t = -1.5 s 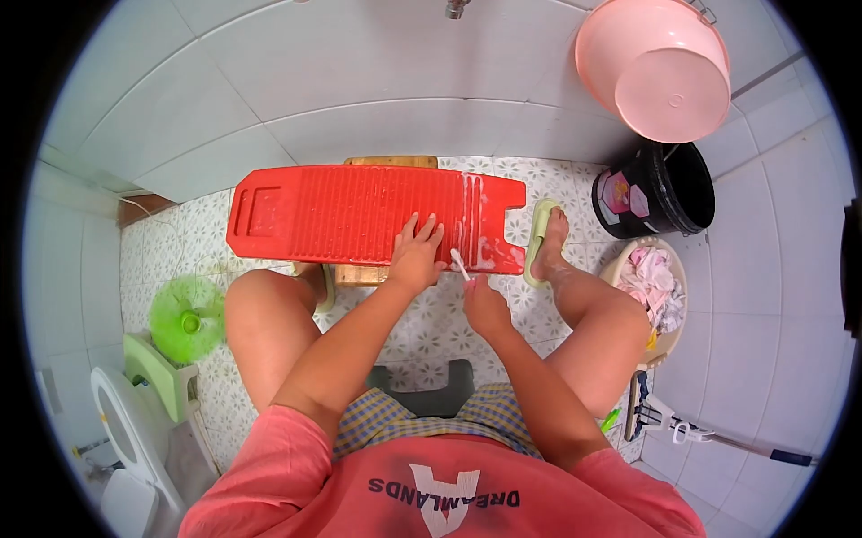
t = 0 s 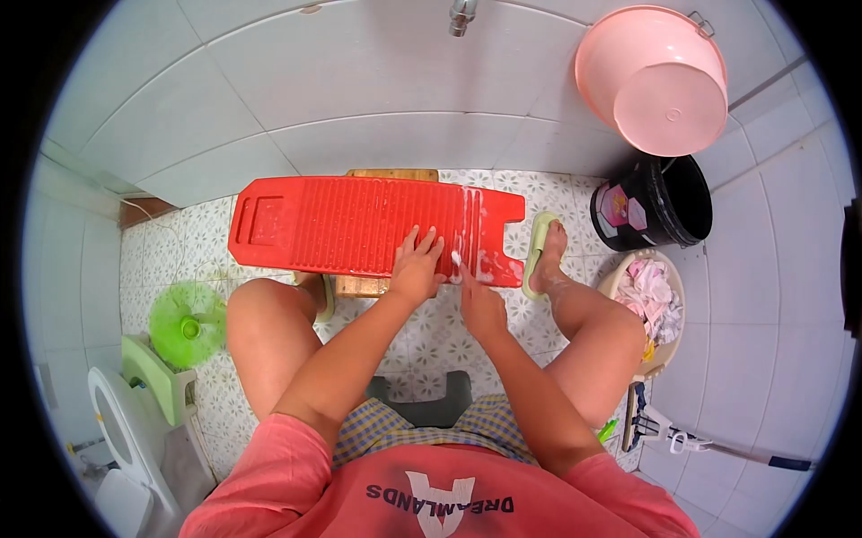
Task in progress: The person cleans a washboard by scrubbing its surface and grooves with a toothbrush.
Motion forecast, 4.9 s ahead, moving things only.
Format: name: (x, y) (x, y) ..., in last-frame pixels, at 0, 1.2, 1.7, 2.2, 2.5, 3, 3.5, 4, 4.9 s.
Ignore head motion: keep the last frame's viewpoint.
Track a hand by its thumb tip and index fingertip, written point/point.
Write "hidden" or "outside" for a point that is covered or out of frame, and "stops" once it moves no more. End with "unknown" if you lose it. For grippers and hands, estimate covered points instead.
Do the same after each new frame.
pink and white toothbrush: (463, 272) (476, 291) (467, 287) (466, 261) (466, 286) (462, 258) (463, 269) (463, 286) (463, 284)
right hand: (463, 287)/(463, 266) (480, 308)/(479, 287) (472, 306)/(470, 282) (473, 283)/(466, 257) (469, 304)/(465, 278) (469, 286)/(463, 252) (467, 292)/(463, 265) (464, 305)/(461, 279) (462, 303)/(462, 278)

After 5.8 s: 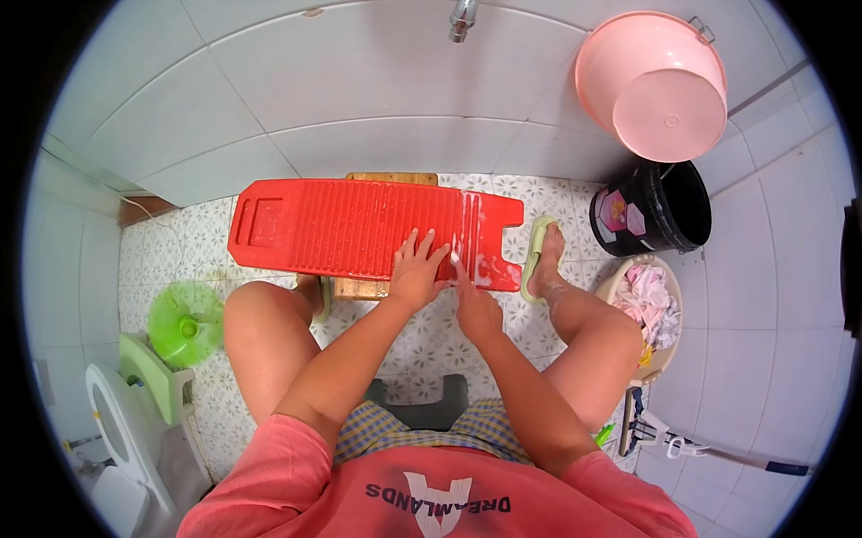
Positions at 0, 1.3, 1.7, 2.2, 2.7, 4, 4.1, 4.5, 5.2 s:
pink and white toothbrush: (461, 270) (461, 272) (463, 244) (462, 255) (461, 269) (459, 285) (461, 274) (461, 257) (463, 237)
right hand: (462, 295)/(459, 265) (461, 291)/(460, 265) (460, 264)/(462, 238) (461, 275)/(461, 249) (458, 288)/(461, 261) (458, 306)/(459, 276) (458, 296)/(460, 266) (458, 278)/(460, 253) (459, 256)/(462, 230)

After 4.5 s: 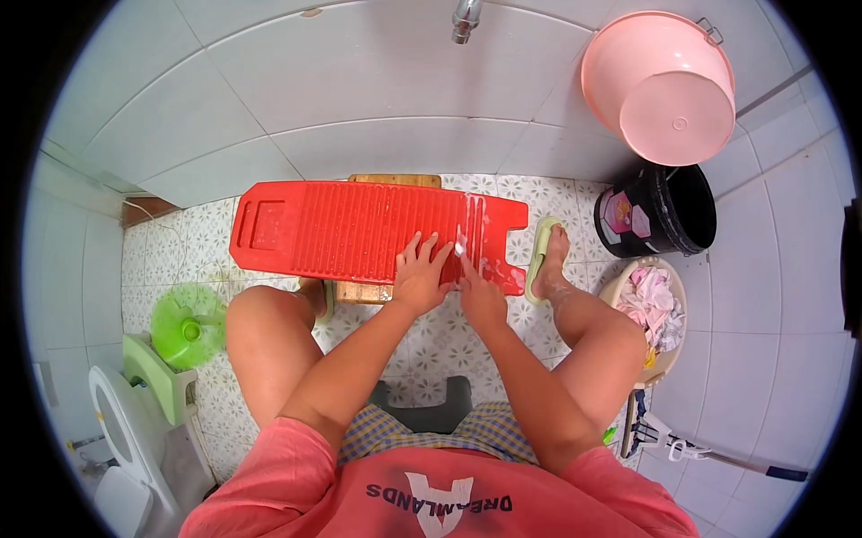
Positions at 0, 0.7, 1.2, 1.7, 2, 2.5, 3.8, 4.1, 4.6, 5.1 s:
pink and white toothbrush: (465, 261) (467, 240) (464, 274) (466, 241) (467, 242) (466, 262) (467, 241) (466, 253) (466, 273) (468, 229)
left hand: (450, 287)/(449, 244) (452, 279)/(449, 245) (450, 277)/(449, 244) (451, 277)/(449, 244) (449, 274)/(449, 244) (447, 270)/(451, 243) stops
right hand: (461, 283)/(464, 257) (463, 260)/(465, 234) (463, 296)/(464, 271) (465, 261)/(468, 234) (467, 258)/(468, 236) (468, 281)/(468, 258) (466, 258)/(468, 239) (467, 271)/(468, 249) (465, 294)/(466, 270) (466, 246)/(469, 225)

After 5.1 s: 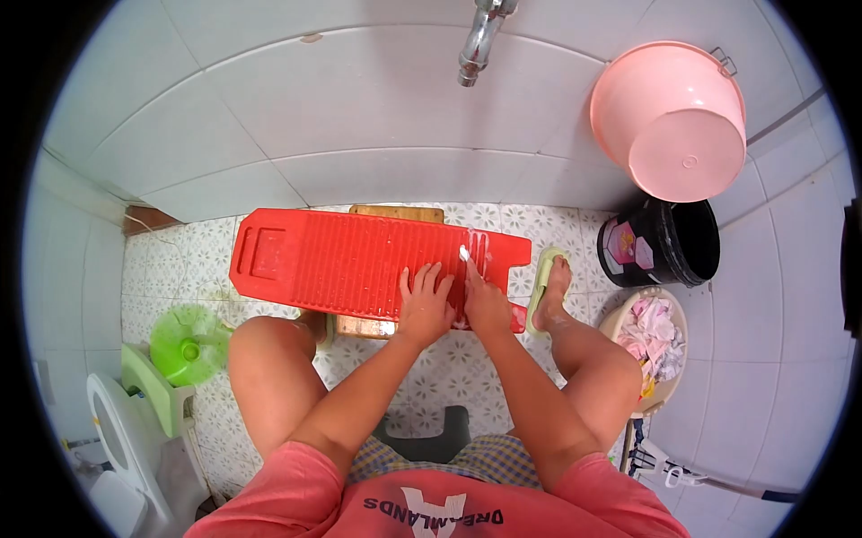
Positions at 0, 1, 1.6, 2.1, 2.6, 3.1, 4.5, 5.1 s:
pink and white toothbrush: (470, 266) (468, 285) (471, 252) (469, 278) (470, 259) (469, 271) (470, 241) (469, 241)
right hand: (468, 284)/(471, 262) (468, 302)/(468, 279) (467, 269)/(469, 248) (465, 298)/(467, 272) (467, 278)/(471, 254) (464, 295)/(468, 268) (466, 256)/(472, 234) (467, 262)/(472, 237)

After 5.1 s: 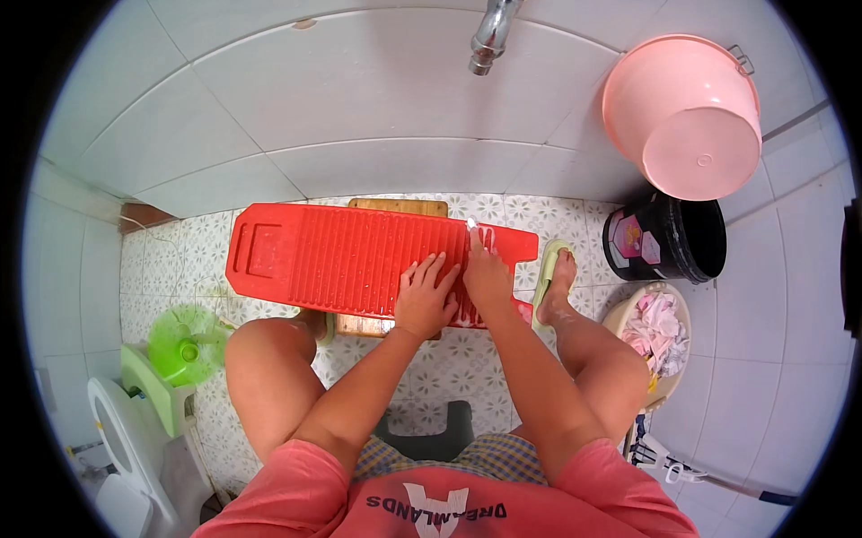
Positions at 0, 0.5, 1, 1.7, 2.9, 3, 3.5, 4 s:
pink and white toothbrush: (474, 237) (472, 259) (474, 246) (476, 244) (477, 255) (478, 246) (474, 266) (478, 248)
right hand: (472, 258)/(477, 232) (471, 283)/(474, 255) (472, 268)/(475, 240) (468, 265)/(473, 240) (473, 288)/(477, 253) (476, 270)/(482, 235) (474, 298)/(474, 263) (478, 268)/(480, 235)

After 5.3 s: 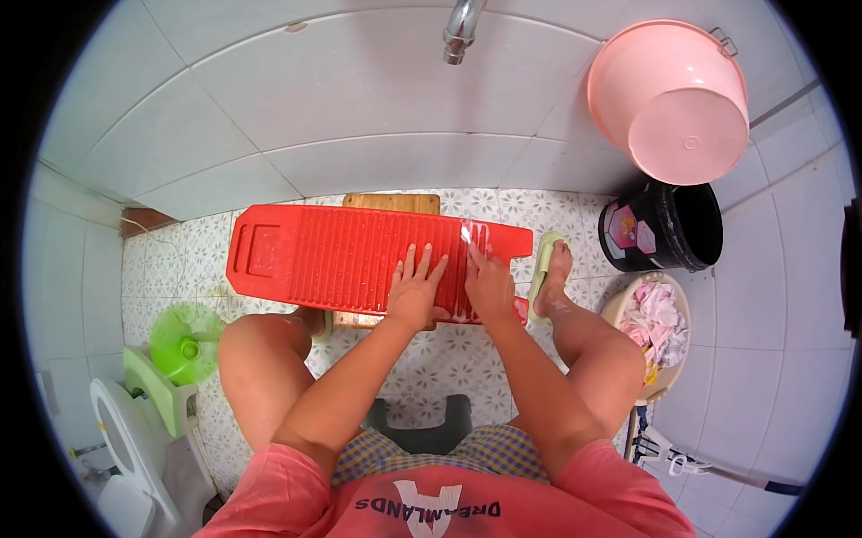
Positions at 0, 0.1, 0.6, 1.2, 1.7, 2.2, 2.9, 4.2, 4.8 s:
pink and white toothbrush: (471, 246) (474, 238) (469, 264) (468, 252) (472, 235) (468, 265) (468, 265) (469, 241) (470, 236)
right hand: (470, 264)/(472, 245) (471, 250)/(474, 232) (473, 298)/(470, 266) (475, 276)/(473, 251) (475, 264)/(474, 235) (472, 297)/(471, 266) (471, 301)/(470, 266) (472, 269)/(473, 236) (472, 264)/(474, 232)

